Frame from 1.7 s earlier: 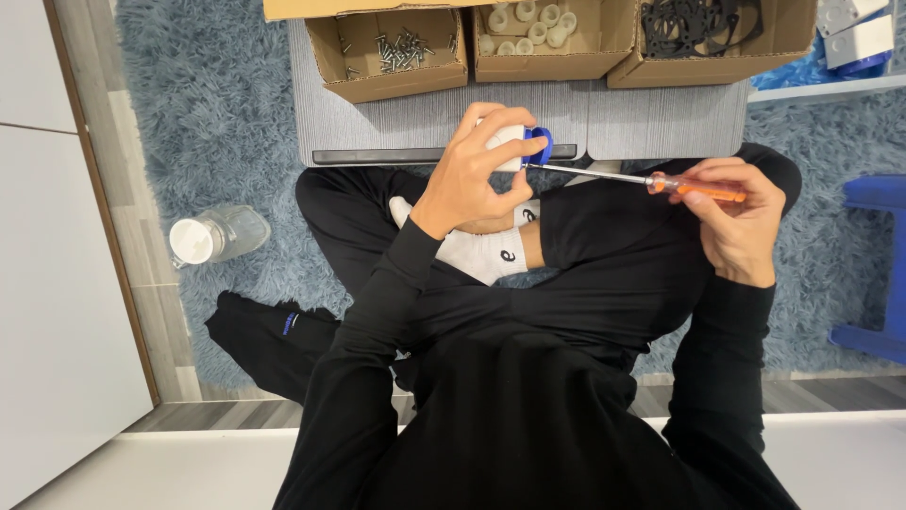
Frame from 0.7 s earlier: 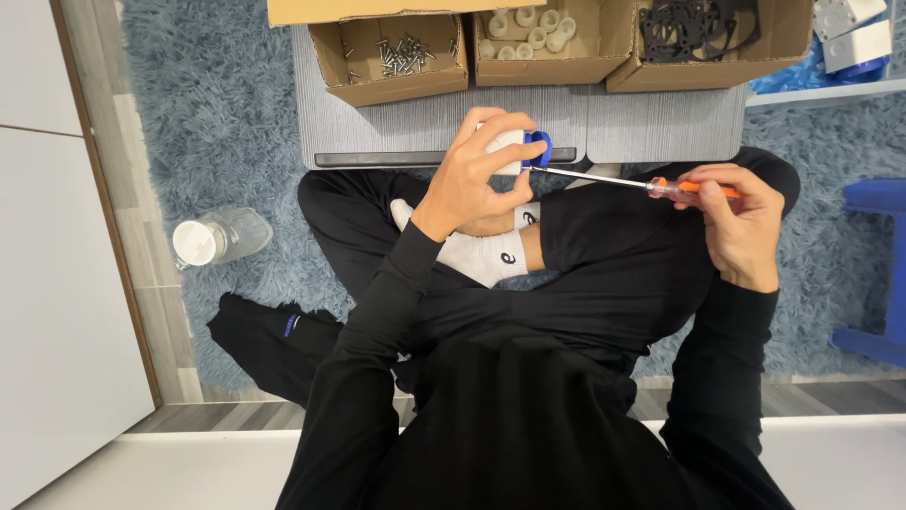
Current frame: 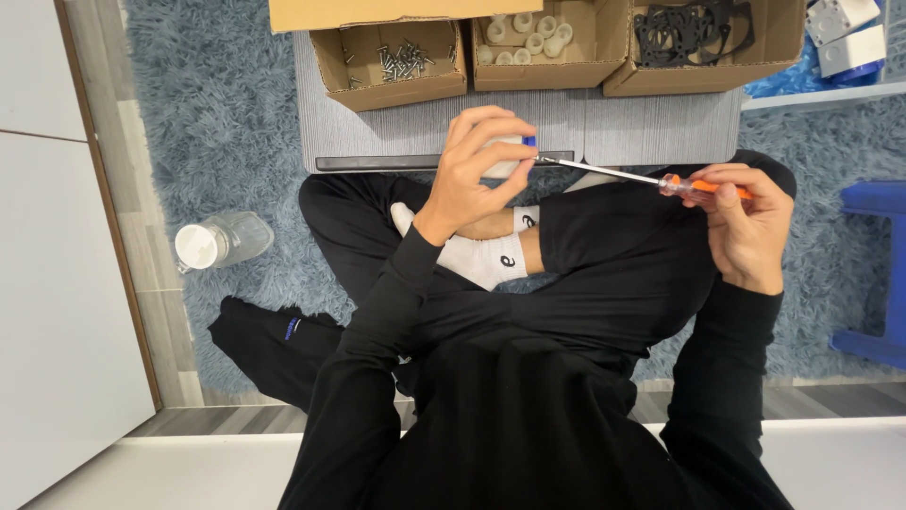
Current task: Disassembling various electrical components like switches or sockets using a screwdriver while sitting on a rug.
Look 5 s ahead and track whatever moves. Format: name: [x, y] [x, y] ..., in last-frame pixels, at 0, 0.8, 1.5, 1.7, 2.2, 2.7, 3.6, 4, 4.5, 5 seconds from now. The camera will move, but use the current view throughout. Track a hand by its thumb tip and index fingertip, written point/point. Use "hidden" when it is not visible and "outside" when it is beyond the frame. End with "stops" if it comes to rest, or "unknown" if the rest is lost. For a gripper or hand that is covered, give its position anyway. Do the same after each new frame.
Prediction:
orange-handled screwdriver: [654, 181] [684, 155] [672, 183] [663, 184] [657, 181] [655, 182] [648, 187] stops
blue lidded socket with black back: [529, 147] [528, 153] [530, 156] [529, 163] [535, 161] stops
left hand: [530, 155]/[533, 156] [490, 142]/[480, 115] [526, 151]/[523, 128] [525, 143]/[522, 135] [545, 202]/[534, 156] [540, 186]/[538, 157] stops
right hand: [721, 185]/[706, 181] [742, 184]/[739, 168] [764, 177]/[759, 178] [752, 179]/[748, 178] [742, 177]/[739, 176] [739, 175]/[733, 174] [696, 193]/[706, 185] [692, 181]/[684, 179] [689, 195]/[699, 187] [698, 181]/[693, 187]

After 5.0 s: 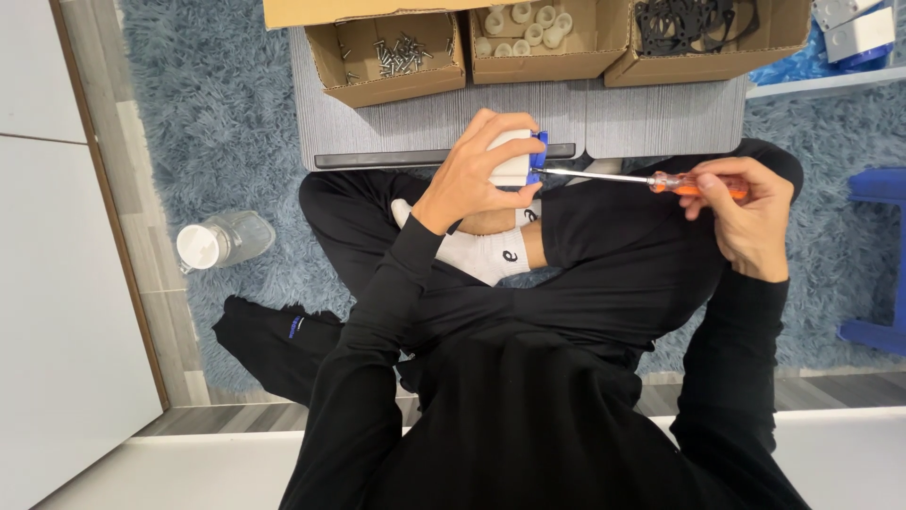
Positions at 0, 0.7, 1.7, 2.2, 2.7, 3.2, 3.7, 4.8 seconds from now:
orange-handled screwdriver: [647, 180] [647, 181] [661, 168] [659, 169] [645, 176] [644, 168] [642, 167] [679, 135]
white socket housing: [510, 157] [510, 157] [513, 160] [510, 158] [509, 155] [512, 150] [512, 147] [493, 121]
blue lidded socket with black back: [538, 157] [538, 156] [541, 158] [538, 154] [537, 154] [541, 148] [541, 145] [522, 118]
small metal screw: [537, 170] [537, 170] [539, 163] [533, 165] [528, 166] [530, 164] [529, 157] [525, 126]
left hand: [539, 178]/[541, 152] [538, 178]/[541, 152] [534, 169]/[541, 151] [537, 171]/[542, 147] [530, 171]/[538, 148] [531, 165]/[539, 142] [537, 153]/[538, 134] [521, 132]/[524, 131]
right hand: [702, 170]/[696, 177] [690, 188]/[698, 177] [710, 155]/[710, 154] [727, 142]/[716, 148] [714, 156]/[694, 159] [699, 158]/[691, 149] [695, 171]/[697, 160] [733, 152]/[735, 146]

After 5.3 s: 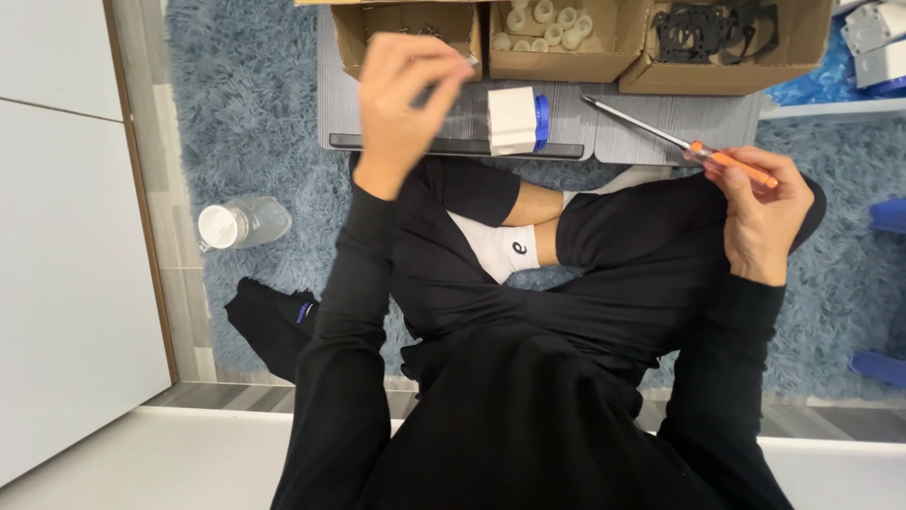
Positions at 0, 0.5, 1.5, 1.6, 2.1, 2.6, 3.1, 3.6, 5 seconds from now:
orange-handled screwdriver: [684, 144] [657, 131] [649, 130] [649, 130] [649, 130] [649, 130] [649, 130] [649, 130] [659, 140]
white socket housing: [511, 120] [512, 124] [550, 166] [549, 167] [565, 142] [556, 127] stops
blue lidded socket with black back: [541, 122] [539, 125] [555, 155] [553, 156] [542, 141] [531, 175] [550, 210] [546, 213] [509, 174]
black rubber gasket: hidden hidden hidden hidden hidden [529, 180] [554, 206] [558, 214] hidden
left hand: [470, 67]/[467, 70] [536, 153]/[528, 113] [572, 195]/[571, 120] [571, 197]/[569, 120] [566, 179]/[558, 104] [548, 221]/[532, 131] [566, 258]/[545, 172] [567, 249]/[535, 180] [461, 152]/[520, 128]
right hand: [731, 165]/[738, 156] [691, 150]/[703, 139] [547, 197]/[582, 132] [547, 189]/[580, 124] [552, 174]/[583, 104] [560, 174]/[570, 133] [553, 235]/[561, 223] [568, 217]/[565, 216] [631, 134]/[626, 127]

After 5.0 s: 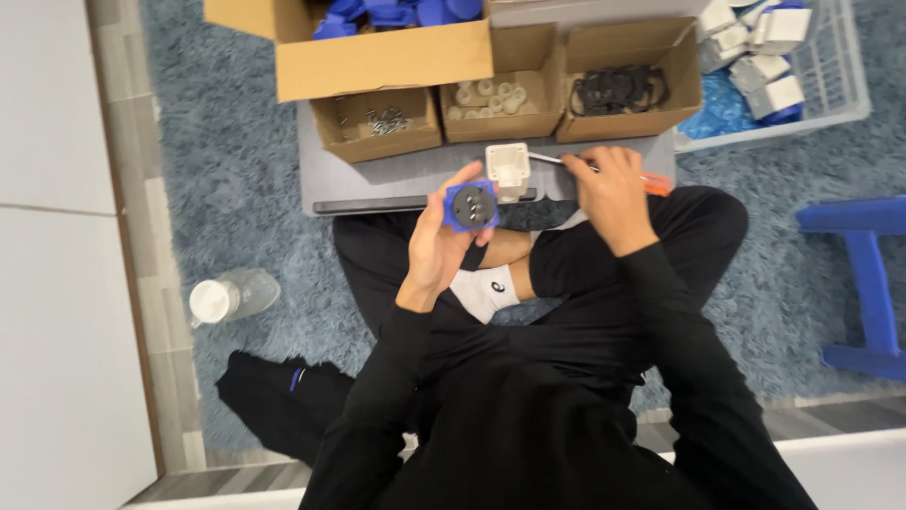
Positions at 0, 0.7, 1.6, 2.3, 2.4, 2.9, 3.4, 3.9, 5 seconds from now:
orange-handled screwdriver: [595, 169] [564, 231] [590, 218] [570, 248] [572, 246] [554, 257] [565, 240] [573, 231] [582, 225]
blue lidded socket with black back: [471, 205] [474, 178] [486, 192] [489, 209] [487, 212] [485, 214] [484, 204] [489, 202] [487, 194]
left hand: [430, 193]/[477, 170] [513, 203]/[473, 142] [517, 203]/[502, 166] [505, 215]/[511, 194] [501, 215]/[509, 199] [501, 217]/[511, 199] [500, 207]/[496, 180] [504, 208]/[497, 175] [504, 202]/[493, 168]
right hand: [573, 167]/[568, 162] [567, 233]/[555, 207] [584, 211]/[555, 205] [557, 242]/[535, 227] [556, 241]/[535, 228] [556, 249]/[532, 234] [554, 235]/[532, 220] [565, 222]/[533, 213] [563, 216]/[534, 210]

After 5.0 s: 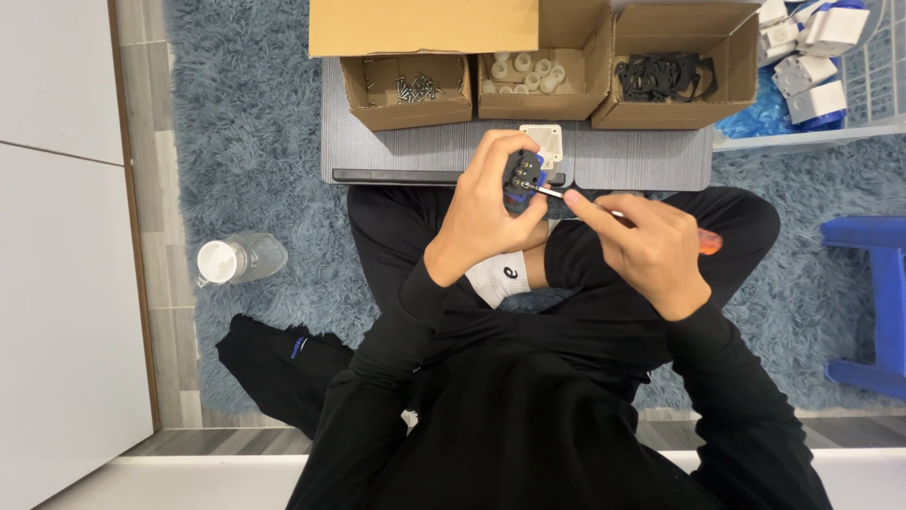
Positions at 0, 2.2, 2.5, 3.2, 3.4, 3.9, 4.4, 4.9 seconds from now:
orange-handled screwdriver: [623, 217] hidden hidden [593, 219] [604, 221] [603, 193] [584, 231] [716, 369]
blue lidded socket with black back: [524, 176] [498, 207] [506, 206] [530, 211] [535, 218] [530, 222] [523, 210] [504, 186]
left hand: [540, 186]/[535, 148] [504, 218]/[510, 184] [489, 186]/[525, 187] [501, 182]/[545, 170] [502, 187]/[553, 182] [502, 184]/[557, 186] [508, 195]/[544, 167] [494, 191]/[510, 149]

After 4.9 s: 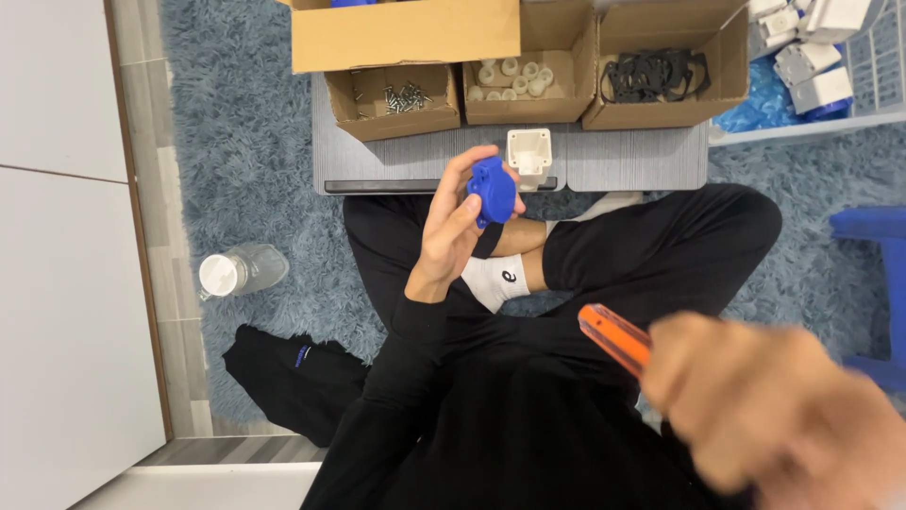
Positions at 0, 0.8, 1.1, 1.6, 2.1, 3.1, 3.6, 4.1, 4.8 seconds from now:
orange-handled screwdriver: [701, 390] [639, 457] [640, 456] [646, 454] [685, 381] [633, 150] [647, 150] [647, 151] [633, 148]
blue lidded socket with black back: [491, 191] [491, 212] [497, 214] [498, 212] [489, 202] [478, 176] [366, 29] hidden hidden
left hand: [480, 198]/[497, 153] [471, 225]/[485, 170] [475, 232]/[479, 175] [500, 240]/[508, 178] [472, 216]/[493, 161] [456, 179]/[453, 131] [369, 6]/[346, 24] unknown
right hand: [750, 493]/[743, 492] [488, 315]/[439, 326] [506, 321]/[486, 347] [536, 325]/[545, 362] [731, 448]/[642, 434] [606, 145]/[611, 145] [612, 144]/[615, 146] [613, 145]/[616, 148] [607, 149]/[607, 146]

